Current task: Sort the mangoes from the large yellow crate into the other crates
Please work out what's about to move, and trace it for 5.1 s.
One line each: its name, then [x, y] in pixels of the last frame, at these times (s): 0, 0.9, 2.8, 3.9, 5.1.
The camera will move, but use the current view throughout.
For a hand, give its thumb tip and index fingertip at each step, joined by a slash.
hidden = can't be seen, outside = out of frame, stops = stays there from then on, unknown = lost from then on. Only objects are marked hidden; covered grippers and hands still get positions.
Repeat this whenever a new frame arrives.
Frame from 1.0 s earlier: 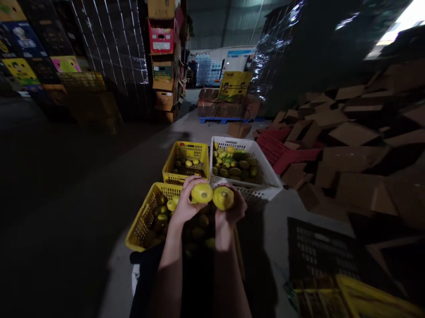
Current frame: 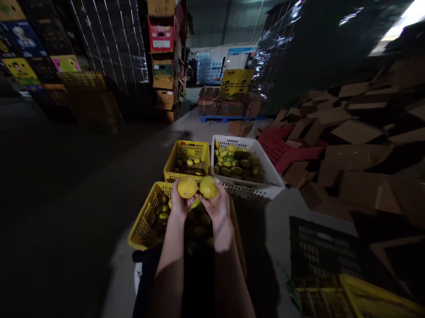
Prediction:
yellow mango: [187, 187] [189, 186] [179, 203] [176, 205] hidden
yellow mango: [218, 196] [208, 188] [207, 206] [197, 178] hidden
left hand: [180, 177]/[191, 179] [182, 175]/[189, 182] [172, 195]/[180, 188] [171, 195]/[177, 191] unknown

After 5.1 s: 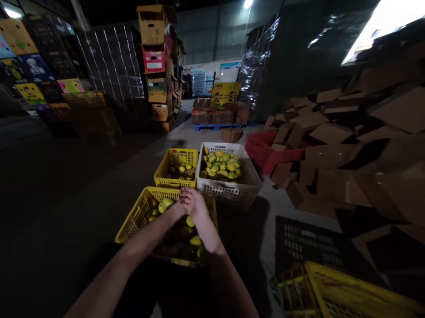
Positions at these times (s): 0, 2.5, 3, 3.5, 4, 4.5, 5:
yellow mango with green streaks: hidden [182, 200] [193, 195] [194, 193] [175, 198] [189, 190] [185, 187]
pear-shaped yellow mango: hidden hidden hidden hidden [154, 175] [170, 187] [169, 187]
right hand: [185, 190]/[184, 190] [186, 188]/[185, 192] [197, 185]/[196, 188] [198, 182]/[197, 186] [171, 195]/[178, 193] [181, 193]/[189, 184] [182, 180]/[187, 182]

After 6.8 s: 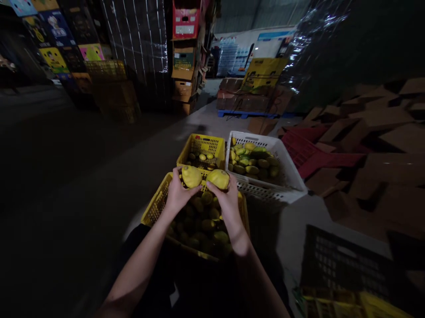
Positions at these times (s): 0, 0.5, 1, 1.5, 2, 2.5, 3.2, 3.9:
yellow mango with green streaks: hidden [219, 178] [219, 178] [219, 177] [221, 176] [213, 175] [220, 190] [218, 192]
left hand: [202, 184]/[186, 170] [197, 184]/[192, 169] [196, 184]/[189, 164] [202, 187]/[192, 167] [186, 174]/[185, 167] [186, 171]/[190, 166] [178, 170]/[191, 167] [179, 169]/[190, 167]

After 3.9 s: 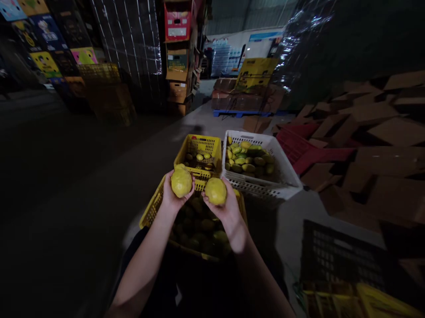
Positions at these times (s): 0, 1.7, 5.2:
yellow mango with green streaks: [215, 192] [212, 189] [199, 189]
pear-shaped yellow mango: [181, 181] [181, 181] [170, 182]
left hand: [176, 170]/[186, 168] [171, 172]/[179, 169] [165, 177]/[167, 173]
right hand: [220, 177]/[216, 180] [218, 186]/[220, 181] [212, 180]/[205, 181]

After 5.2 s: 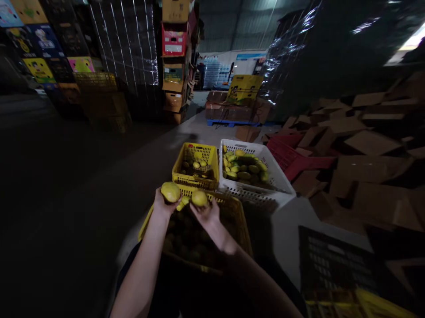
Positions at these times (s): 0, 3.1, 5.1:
oblong yellow mango: hidden [181, 231] [190, 216]
left hand: [165, 186]/[168, 183] [191, 219]/[188, 220] [183, 200]/[196, 217]
right hand: [213, 190]/[206, 191] [230, 197]/[230, 196] [240, 192]/[240, 194]

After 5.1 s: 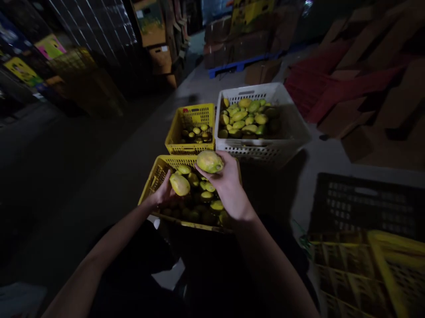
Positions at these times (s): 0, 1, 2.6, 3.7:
oblong yellow mango: [179, 184] [169, 149] [161, 154] [167, 161]
large green-yellow mango: [210, 162] [223, 148] [191, 149] [186, 159]
left hand: [170, 170]/[187, 183] [172, 146]/[174, 149] [172, 157]/[153, 144] [159, 154]/[170, 161]
right hand: [216, 150]/[218, 152] [218, 144]/[213, 157] [175, 156]/[194, 137] [187, 146]/[183, 159]

